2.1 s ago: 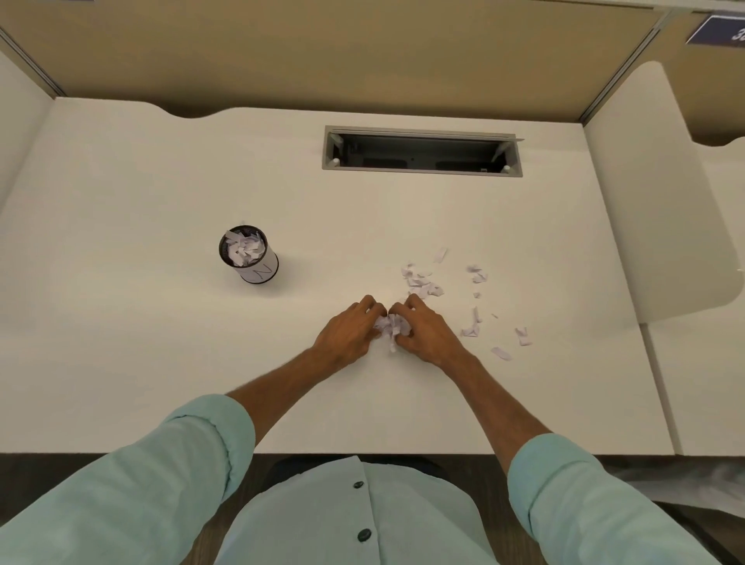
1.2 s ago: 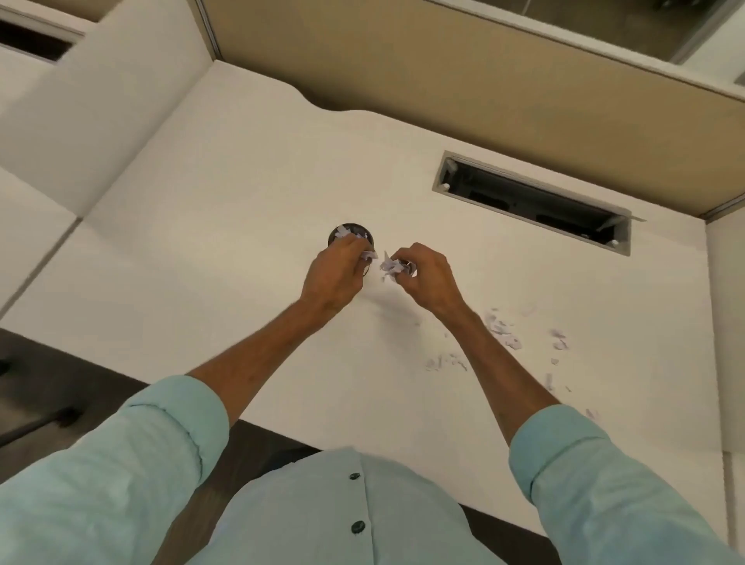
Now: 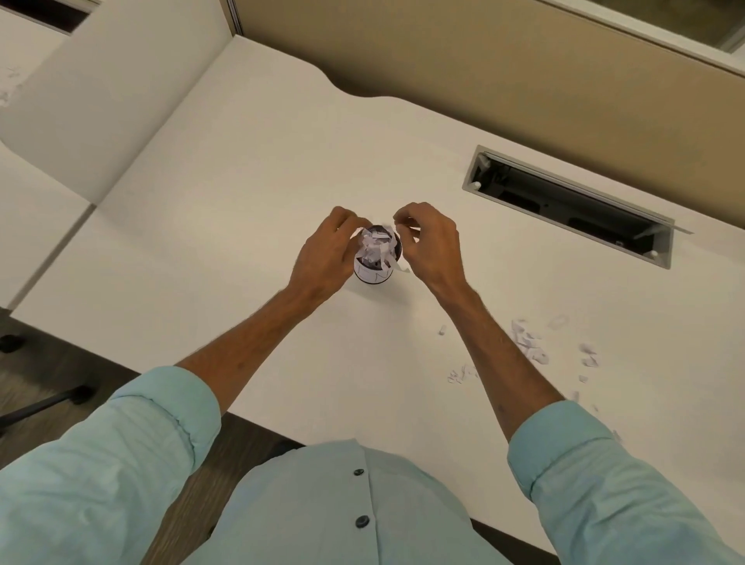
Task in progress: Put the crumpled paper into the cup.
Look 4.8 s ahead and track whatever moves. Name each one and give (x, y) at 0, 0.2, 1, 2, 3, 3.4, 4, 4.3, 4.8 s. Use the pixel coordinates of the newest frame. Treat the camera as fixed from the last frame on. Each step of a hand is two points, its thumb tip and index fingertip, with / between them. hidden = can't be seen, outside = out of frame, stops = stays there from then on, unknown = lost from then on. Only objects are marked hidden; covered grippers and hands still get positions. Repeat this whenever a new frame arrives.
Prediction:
left hand: (353, 236)/(363, 226) (360, 252)/(364, 250) (365, 258)/(359, 266) (368, 266)/(375, 257) (381, 268)/(379, 262) (449, 276)/(444, 275) (567, 447)/(601, 427) (561, 445)/(594, 423) (509, 399)/(536, 372)
right hand: (408, 227)/(400, 225) (401, 251)/(390, 244) (420, 238)/(406, 230) (393, 248)/(387, 246) (414, 263)/(403, 243) (505, 341)/(491, 319) (624, 455)/(639, 445) (581, 452)/(621, 440) (541, 381)/(566, 365)

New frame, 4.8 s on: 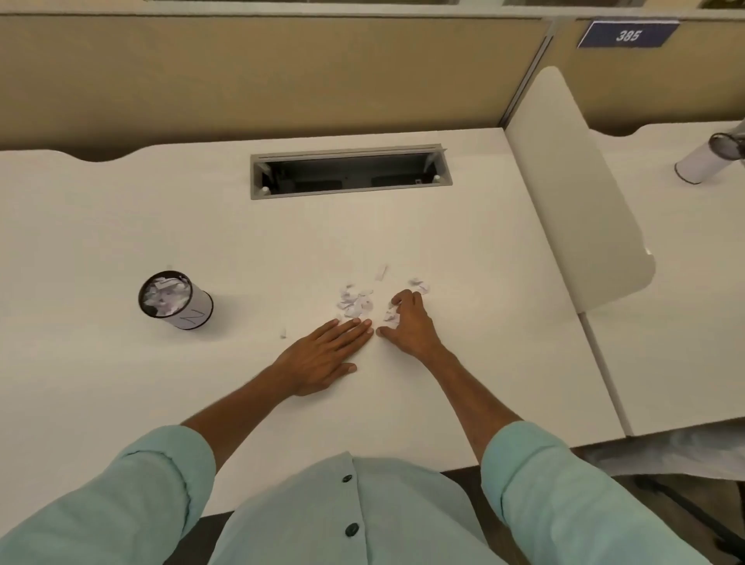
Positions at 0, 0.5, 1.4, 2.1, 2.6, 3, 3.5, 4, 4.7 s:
pile of torn paper scraps: (356, 303) (348, 313) (313, 337) (312, 343) (309, 338) (299, 335) (236, 293) (161, 285) (150, 292)
left hand: (357, 361)/(369, 325) (339, 316)/(345, 284) (304, 336)/(306, 316) (302, 361)/(279, 318) (294, 342)/(294, 324) (286, 335)/(286, 333) (213, 301)/(220, 294) (147, 287)/(156, 282) (129, 303)/(135, 269)
right hand: (379, 330)/(395, 305) (408, 289)/(411, 278) (317, 320)/(316, 311) (366, 346)/(383, 333) (299, 357)/(309, 330) (304, 337)/(305, 335) (240, 297)/(241, 297) (166, 285)/(177, 287) (164, 279)/(154, 271)

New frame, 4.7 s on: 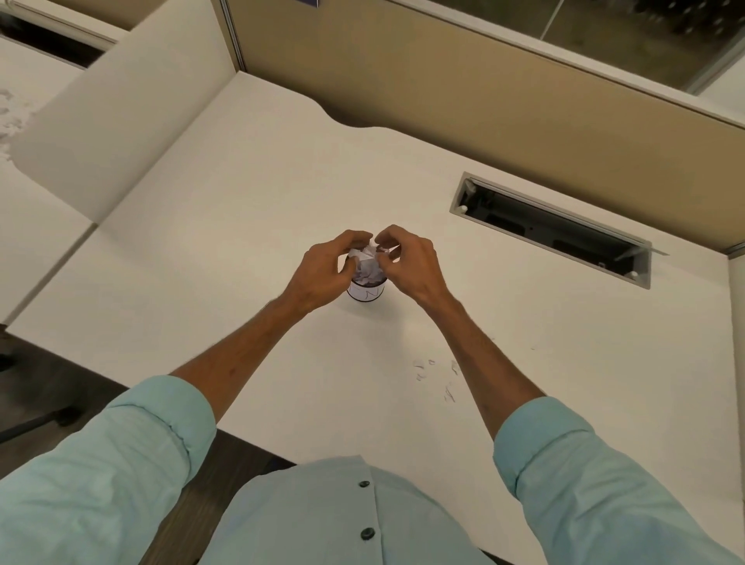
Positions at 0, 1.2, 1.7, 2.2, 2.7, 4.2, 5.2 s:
small pinch of paper scraps: (442, 375) (442, 375) (442, 375) (442, 375) (442, 375) (439, 379) (418, 282)
left hand: (347, 262)/(367, 237) (360, 284)/(367, 268) (377, 278)/(374, 270) (465, 345)/(479, 322) (469, 353)/(489, 327) (417, 368)/(424, 360) (413, 276)/(409, 277)
right hand: (384, 256)/(379, 246) (381, 290)/(369, 265) (429, 291)/(415, 282) (522, 368)/(514, 353) (535, 374)/(532, 347) (430, 378)/(436, 368) (422, 287)/(421, 288)

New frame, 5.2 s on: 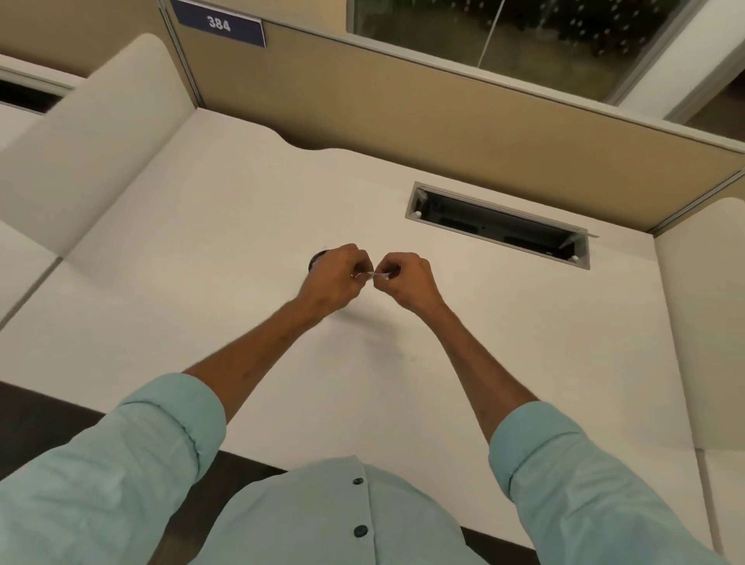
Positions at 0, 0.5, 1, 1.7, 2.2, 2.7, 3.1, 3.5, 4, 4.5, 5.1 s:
small pinch of paper scraps: (374, 275) (333, 261) (332, 267) (332, 267) (332, 267) (332, 267) hidden hidden hidden hidden hidden
left hand: (370, 272)/(367, 274) (324, 262)/(330, 258) (315, 258)/(330, 255) (382, 357)/(386, 348) (382, 350)/(378, 351) (360, 301)/(360, 300) (333, 259)/(338, 260) (316, 259)/(325, 258) (315, 257)/(320, 259) (288, 243)/(298, 251) (303, 263)/(304, 245)
right hand: (380, 281)/(379, 282) (343, 262)/(341, 264) (358, 263)/(355, 258) (422, 368)/(417, 353) (410, 356)/(398, 349) (409, 325)/(408, 324) (362, 277)/(358, 275) (342, 258)/(335, 257) (359, 261)/(352, 260) (358, 259)/(349, 258) (334, 261)/(333, 261)

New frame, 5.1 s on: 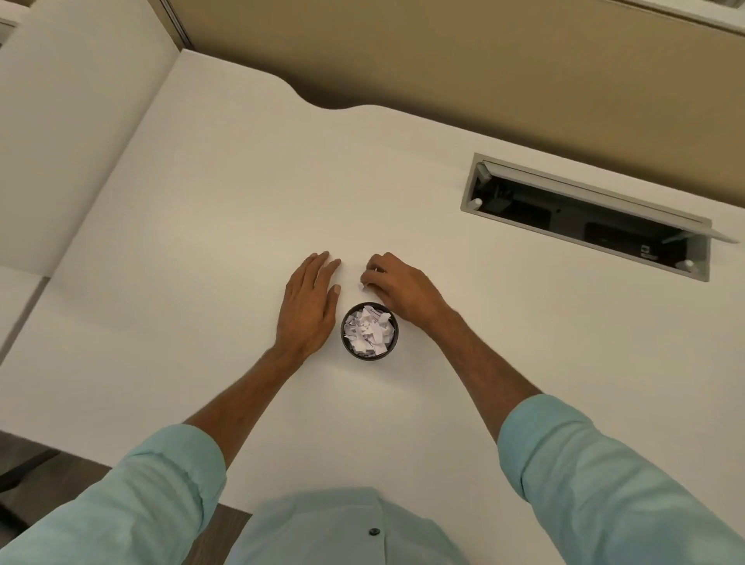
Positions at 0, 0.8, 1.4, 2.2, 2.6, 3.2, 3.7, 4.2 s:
black-rimmed white cup: (370, 331) (370, 331) (370, 331) (367, 348) (375, 327) (392, 180) (396, 131) (390, 145)
tiny white paper bits: (364, 283) (431, 318) (361, 341) hidden hidden hidden hidden hidden
left hand: (332, 285)/(332, 259) (335, 327)/(332, 287) (341, 352)/(335, 299) (373, 370)/(356, 306) (383, 345)/(369, 292) (404, 205)/(385, 158) (403, 158)/(389, 118) (396, 172)/(378, 129)
right hand: (371, 282)/(369, 279) (432, 323)/(430, 320) (368, 334)/(359, 331) (399, 362)/(396, 326) (374, 342)/(396, 303) (395, 208)/(416, 176) (398, 158)/(415, 132) (394, 168)/(411, 142)

